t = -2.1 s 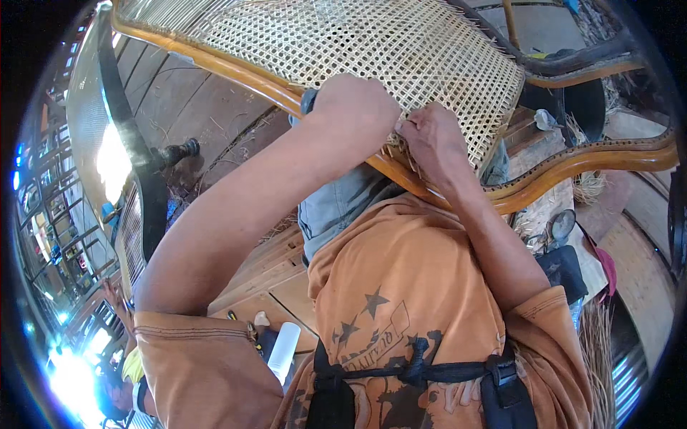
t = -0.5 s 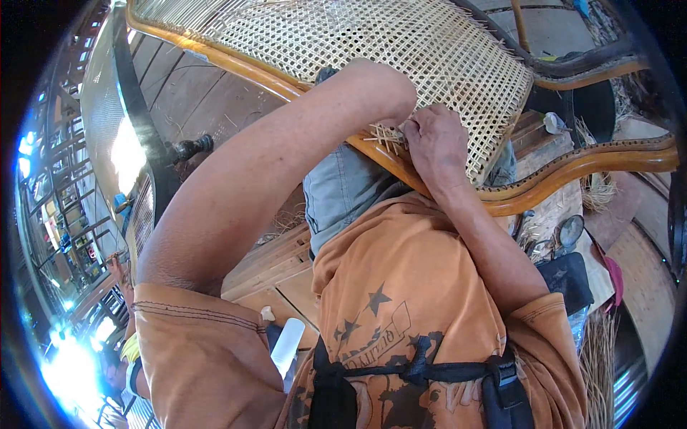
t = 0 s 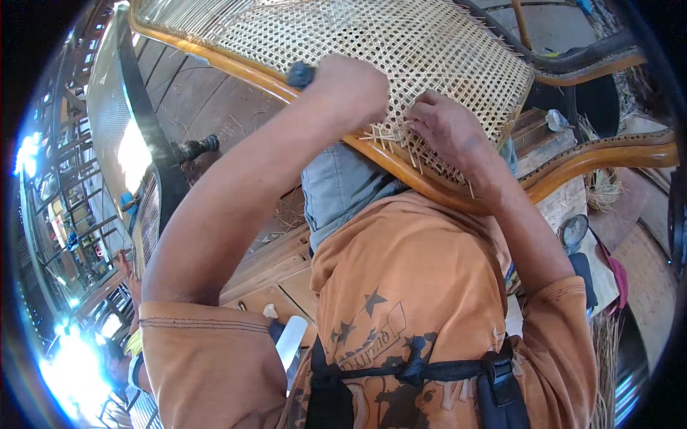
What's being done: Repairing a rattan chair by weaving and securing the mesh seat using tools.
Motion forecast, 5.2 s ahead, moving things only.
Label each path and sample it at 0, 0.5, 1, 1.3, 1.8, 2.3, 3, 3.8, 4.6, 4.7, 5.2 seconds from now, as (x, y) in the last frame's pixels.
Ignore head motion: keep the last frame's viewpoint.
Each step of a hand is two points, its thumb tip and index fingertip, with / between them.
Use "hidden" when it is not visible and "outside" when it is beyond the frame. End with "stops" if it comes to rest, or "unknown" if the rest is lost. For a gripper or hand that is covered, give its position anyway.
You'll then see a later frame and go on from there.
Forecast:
knife with black wrapped handle: (304, 75) (259, 93) (314, 68) (339, 68) (305, 95) (296, 80) (346, 112) (355, 139) (340, 139) (347, 130) (350, 144)
left hand: (375, 114)/(357, 102) (369, 110)/(331, 103) (366, 100)/(361, 100) (380, 110)/(375, 109) (371, 115)/(366, 112) (370, 112)/(349, 102) (361, 119)/(336, 122) (359, 138)/(344, 139) (345, 145)/(332, 150) (350, 125)/(341, 124) (363, 143)/(357, 135)
right hand: (416, 122)/(415, 120) (385, 117)/(380, 120) (397, 127)/(406, 134) (404, 129)/(407, 131) (401, 125)/(404, 129) (396, 124)/(399, 120) (488, 145)/(491, 144) (481, 149)/(483, 150) stops

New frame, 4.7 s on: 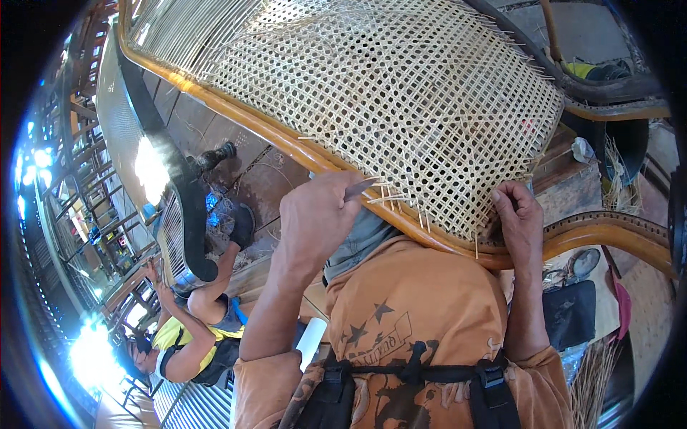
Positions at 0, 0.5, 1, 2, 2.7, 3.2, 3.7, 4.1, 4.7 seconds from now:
knife with black wrapped handle: (354, 190) (359, 197) (389, 281) (432, 247) (421, 252) (422, 251) (452, 226) (394, 174) (401, 174)
left hand: (357, 186)/(348, 181) (372, 196)/(366, 187) (389, 271)/(405, 243) (357, 185)/(360, 178) (358, 185)/(360, 176) (360, 183)/(363, 174) (362, 185)/(367, 176) (356, 190)/(354, 170) (352, 182)/(354, 171)
right hand: (495, 194)/(497, 194) (493, 195)/(495, 195) (416, 275)/(413, 249) (420, 219)/(413, 234) (412, 220)/(402, 230) (409, 210)/(403, 226) (442, 201)/(444, 212) (409, 190)/(412, 184) (413, 189)/(413, 179)

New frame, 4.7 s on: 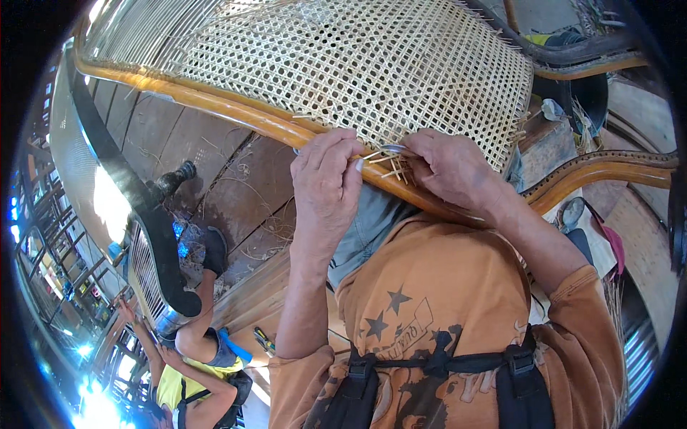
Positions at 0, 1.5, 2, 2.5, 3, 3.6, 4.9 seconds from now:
knife with black wrapped handle: (399, 150) (401, 160) (415, 150) (429, 140) (485, 175) (477, 173) (464, 211)
left hand: (354, 163)/(356, 149) (351, 165)/(356, 152) (352, 164)/(355, 148) (352, 166)/(354, 152) (399, 165)/(380, 158) (374, 172)/(369, 171) (475, 241)/(470, 212)
right hand: (415, 163)/(413, 153) (415, 172)/(415, 162) (424, 161)/(425, 155) (431, 156)/(438, 152) (470, 169)/(467, 174) (464, 168)/(464, 175) (455, 231)/(438, 213)

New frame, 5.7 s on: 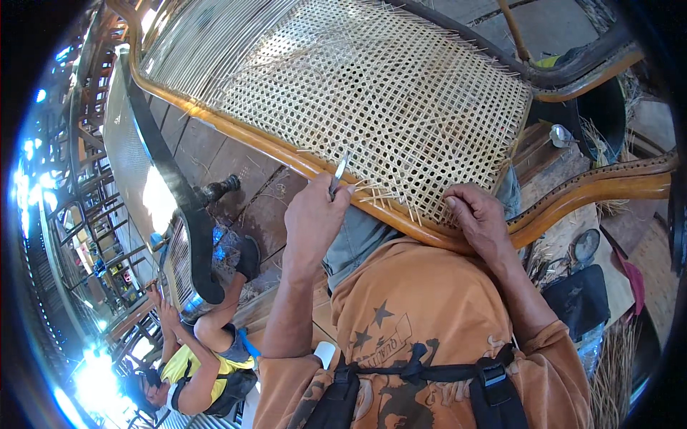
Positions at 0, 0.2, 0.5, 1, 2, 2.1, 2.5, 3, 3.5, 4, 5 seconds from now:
knife with black wrapped handle: (335, 182) (334, 180) (320, 185) (319, 184) (349, 139) (345, 140) (332, 147) (341, 161) (364, 170) (347, 128) (397, 101)
short rattan strand: hidden hidden hidden hidden (381, 149) (381, 150) (394, 142) (381, 160) (394, 158) (389, 94) (469, 126)
left hand: (346, 191)/(333, 196) (342, 189)/(331, 193) (332, 188)/(324, 191) (333, 180)/(328, 187) (368, 127)/(371, 142) (366, 128)/(368, 142) (340, 112)/(348, 120) (355, 126)/(363, 135) (360, 130)/(372, 136) (342, 91)/(350, 95) (413, 111)/(398, 116)
right hand: (451, 202)/(448, 195) (454, 200)/(452, 193) (475, 251)/(474, 246) (470, 145)/(468, 147) (388, 148)/(391, 159) (391, 151)/(393, 162) (442, 153)/(443, 161) (457, 78)/(463, 73) (327, 66)/(332, 65) (425, 90)/(423, 91) (529, 143)/(529, 145)

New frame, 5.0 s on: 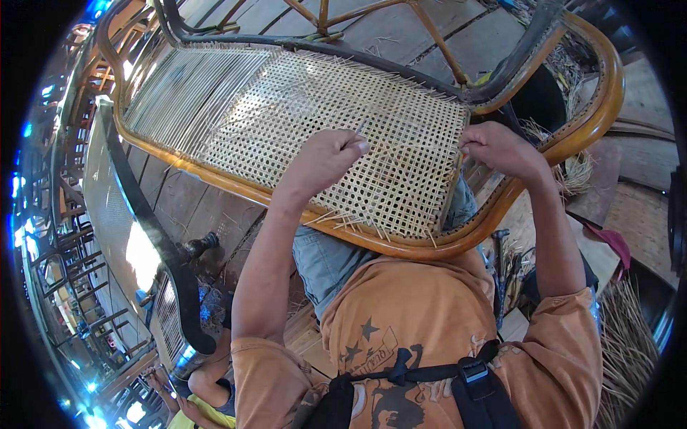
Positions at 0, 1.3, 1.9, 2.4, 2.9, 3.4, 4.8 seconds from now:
knife with black wrapped handle: (352, 139) (350, 221) (233, 151) (253, 144) (289, 141) (360, 174) hidden
long rattan strand: hidden hidden hidden (347, 94) (344, 106) (413, 137) (462, 161)
short rattan strand: (413, 148) (401, 202) hidden hidden hidden hidden hidden
left hand: (365, 145)/(354, 153) (350, 228)/(340, 230) (238, 147)/(239, 156) (257, 150)/(252, 156) (309, 123)/(316, 128) (393, 139)/(397, 157) (429, 172)/(427, 167)
right hand: (467, 149)/(469, 151) (448, 185)/(452, 182) (355, 96)/(357, 92) (361, 95)/(356, 91) (345, 84)/(344, 79) (416, 131)/(409, 124) (510, 170)/(505, 165)

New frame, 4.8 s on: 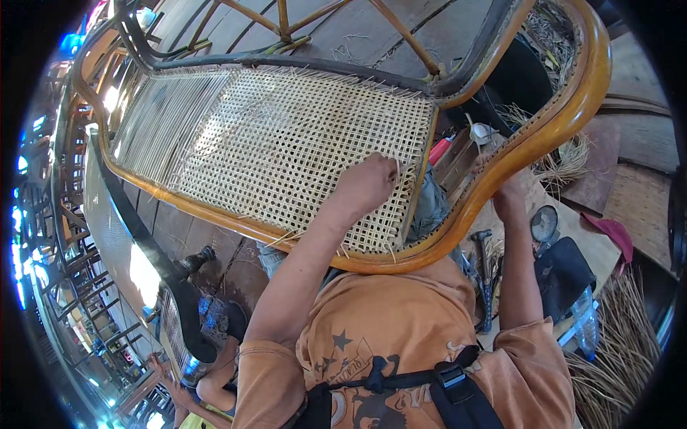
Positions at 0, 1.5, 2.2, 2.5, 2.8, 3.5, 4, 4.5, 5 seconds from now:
knife with black wrapped handle: hidden (384, 128) (265, 228) (265, 232) (258, 229) (251, 236) (251, 239) (261, 229) (259, 229)
long rattan strand: (429, 163) (394, 144) (350, 196) (349, 200) (344, 196) (350, 196) (347, 199) (347, 195) (350, 195)
left hand: (392, 179)/(391, 174) (387, 138)/(373, 142) (273, 234)/(261, 240) (269, 241)/(261, 245) (263, 235)/(257, 242) (260, 240)/(257, 249) (261, 245)/(256, 251) (264, 241)/(257, 244) (262, 239)/(253, 240)
right hand: (485, 167)/(480, 161) (400, 142)/(400, 151) (425, 156)/(430, 155) (433, 156)/(439, 156) (431, 149)/(437, 151) stops

